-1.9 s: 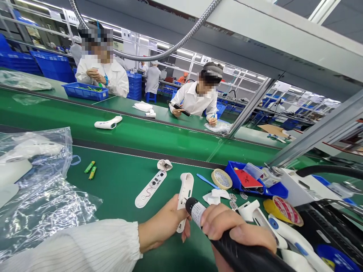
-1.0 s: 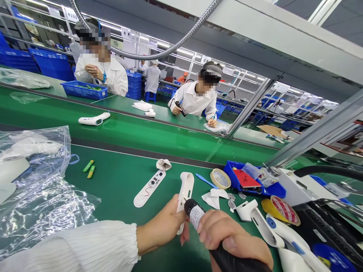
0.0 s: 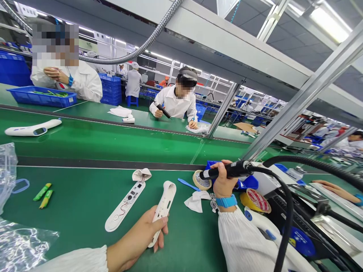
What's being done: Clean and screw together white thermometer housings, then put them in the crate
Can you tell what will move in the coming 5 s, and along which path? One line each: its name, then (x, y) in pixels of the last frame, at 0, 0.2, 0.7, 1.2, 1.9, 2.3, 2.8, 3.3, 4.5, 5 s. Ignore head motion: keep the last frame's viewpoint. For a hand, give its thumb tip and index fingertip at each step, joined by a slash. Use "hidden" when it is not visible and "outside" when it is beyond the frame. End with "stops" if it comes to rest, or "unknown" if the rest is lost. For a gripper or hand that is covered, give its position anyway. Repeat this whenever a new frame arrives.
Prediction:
white thermometer housing shell: (163, 211) (163, 211) (160, 209) (160, 210) (153, 201) (151, 200) (154, 201) (158, 208) (159, 215) (158, 215)
black electric screwdriver: (225, 172) (226, 172) (226, 172) (227, 173) (237, 199) (231, 204) (229, 204) (243, 216) (197, 258) (189, 259)
left hand: (171, 214)/(166, 219) (172, 217)/(168, 216) (170, 213)/(167, 214) (171, 212)/(168, 213) (166, 203)/(164, 202) (166, 204)/(161, 198) (167, 207)/(164, 202) (172, 221)/(167, 211) (173, 234)/(169, 223) (169, 236)/(168, 226)
right hand: (219, 163)/(223, 162) (221, 163)/(224, 162) (222, 163)/(224, 163) (224, 165)/(226, 163) (252, 190)/(236, 183) (246, 196)/(228, 189) (242, 196)/(226, 189) (258, 217)/(236, 198) outside/(198, 239) (209, 260)/(192, 245)

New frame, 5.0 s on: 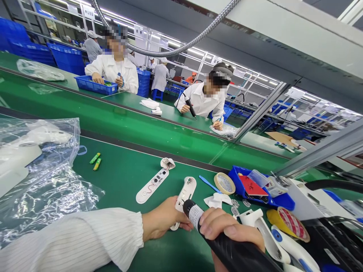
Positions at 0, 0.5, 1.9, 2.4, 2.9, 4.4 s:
white thermometer housing shell: (183, 202) (182, 201) (212, 188) (192, 209) stops
black electric screwdriver: (230, 246) hidden hidden (224, 236) (215, 199) (215, 199)
white thermometer panel with circuit board and sensor head: (155, 183) (155, 183) (155, 183) (156, 179) (153, 183) (163, 192)
left hand: (193, 223)/(192, 214) (190, 222)/(189, 215) (209, 196)/(206, 190) (174, 176)/(176, 160) (168, 160)/(164, 161) (164, 163)/(169, 167)

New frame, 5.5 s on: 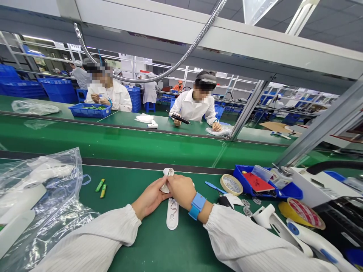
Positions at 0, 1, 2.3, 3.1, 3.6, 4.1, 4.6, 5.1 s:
white thermometer housing shell: (205, 220) (205, 220) (205, 220) (203, 193) (202, 189) (190, 192) (188, 195) (194, 198)
white thermometer panel with circuit board and sensor head: (172, 202) (168, 193) stops
small white plastic button: hidden (186, 168) (230, 189) (223, 199) (208, 196) (195, 194) (198, 200) (205, 192)
left hand: (167, 175)/(172, 178) (164, 169)/(161, 166) (210, 203)/(196, 174) (207, 197)/(198, 186) (203, 198)/(200, 192) (196, 192)/(190, 186) (196, 194)/(189, 189) (200, 197)/(193, 192)
right hand: (168, 182)/(168, 184) (185, 166)/(188, 169) (231, 178)/(225, 174) (221, 197)/(214, 181) (208, 202)/(198, 182) (204, 203)/(194, 190) (200, 204)/(198, 195) (210, 195)/(206, 191)

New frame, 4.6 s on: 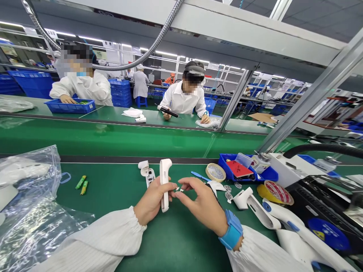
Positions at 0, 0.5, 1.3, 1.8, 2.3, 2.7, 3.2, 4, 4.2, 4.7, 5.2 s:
white thermometer housing shell: (164, 184) (170, 187) (170, 185) (168, 183) (174, 190) (175, 189) (175, 190) (177, 190) (176, 190) (170, 185) (168, 179)
small white plastic button: (178, 189) (185, 181) (182, 191) (183, 192) (181, 186) (182, 186) (180, 188) (183, 181) (182, 182) (180, 188) (181, 188)
left hand: (177, 184)/(171, 179) (180, 186)/(176, 182) (183, 187)/(176, 182) (182, 185)/(175, 180) (187, 197)/(183, 186) (185, 197)/(182, 186) (187, 198)/(184, 188) (186, 199)/(184, 184) (186, 200)/(183, 185) (179, 181)/(177, 182) (179, 183)/(174, 179)
right hand: (179, 193)/(178, 185) (189, 183)/(186, 180) (186, 197)/(180, 195) (187, 195)/(184, 194) (184, 186)/(181, 186) (184, 187)/(183, 187) (183, 187)/(181, 186) (184, 184)/(183, 181) (184, 183)/(181, 184) (185, 188)/(181, 189) (183, 189)/(180, 186)

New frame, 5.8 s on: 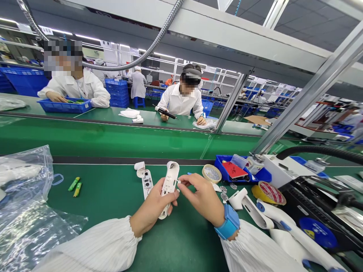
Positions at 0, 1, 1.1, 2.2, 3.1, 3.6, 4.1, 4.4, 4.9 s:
white thermometer housing shell: (168, 188) (171, 189) (170, 189) (173, 188) (165, 182) (165, 182) (164, 183) (165, 185) (169, 189)
small white plastic button: (179, 181) (177, 183) (176, 183) hidden (176, 193) (174, 190) (175, 193) (177, 192) (175, 184)
left hand: (181, 190)/(177, 185) (183, 195)/(179, 184) (183, 195)/(180, 184) (183, 200)/(181, 181) (174, 187)/(170, 182) (175, 187)/(170, 181) (176, 185)/(170, 183) (177, 187)/(172, 185) (180, 193)/(177, 185)
right hand: (181, 185)/(178, 183) (179, 184)/(176, 183) (179, 185)/(176, 183) (176, 186)/(180, 176) (179, 192)/(177, 191) (177, 189)/(176, 191) (178, 195)/(175, 193) (180, 194)/(177, 193) (177, 186)/(175, 185)

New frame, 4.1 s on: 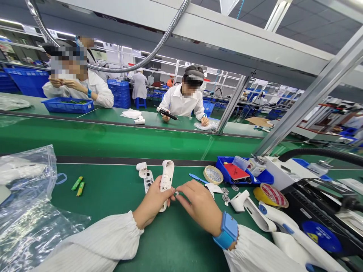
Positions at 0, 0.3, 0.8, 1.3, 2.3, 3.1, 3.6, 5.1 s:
white thermometer housing shell: (166, 184) (167, 185) (171, 189) (172, 189) (174, 192) (174, 191) (167, 182) (172, 188)
small white plastic button: (176, 193) (179, 193) (177, 185) (176, 185) hidden hidden (177, 190) (178, 186)
left hand: (178, 186)/(172, 184) (179, 188)/(173, 185) (182, 194)/(179, 186) (182, 195)/(180, 186) (184, 199)/(182, 190) (182, 200)/(181, 188) (179, 183)/(174, 182) (182, 196)/(181, 187)
right hand: (180, 195)/(176, 193) (182, 195)/(179, 194) (179, 186)/(177, 186) (179, 187)/(177, 187) (177, 184)/(180, 186) (180, 185)/(178, 185) (179, 188)/(180, 189) (180, 188)/(178, 186)

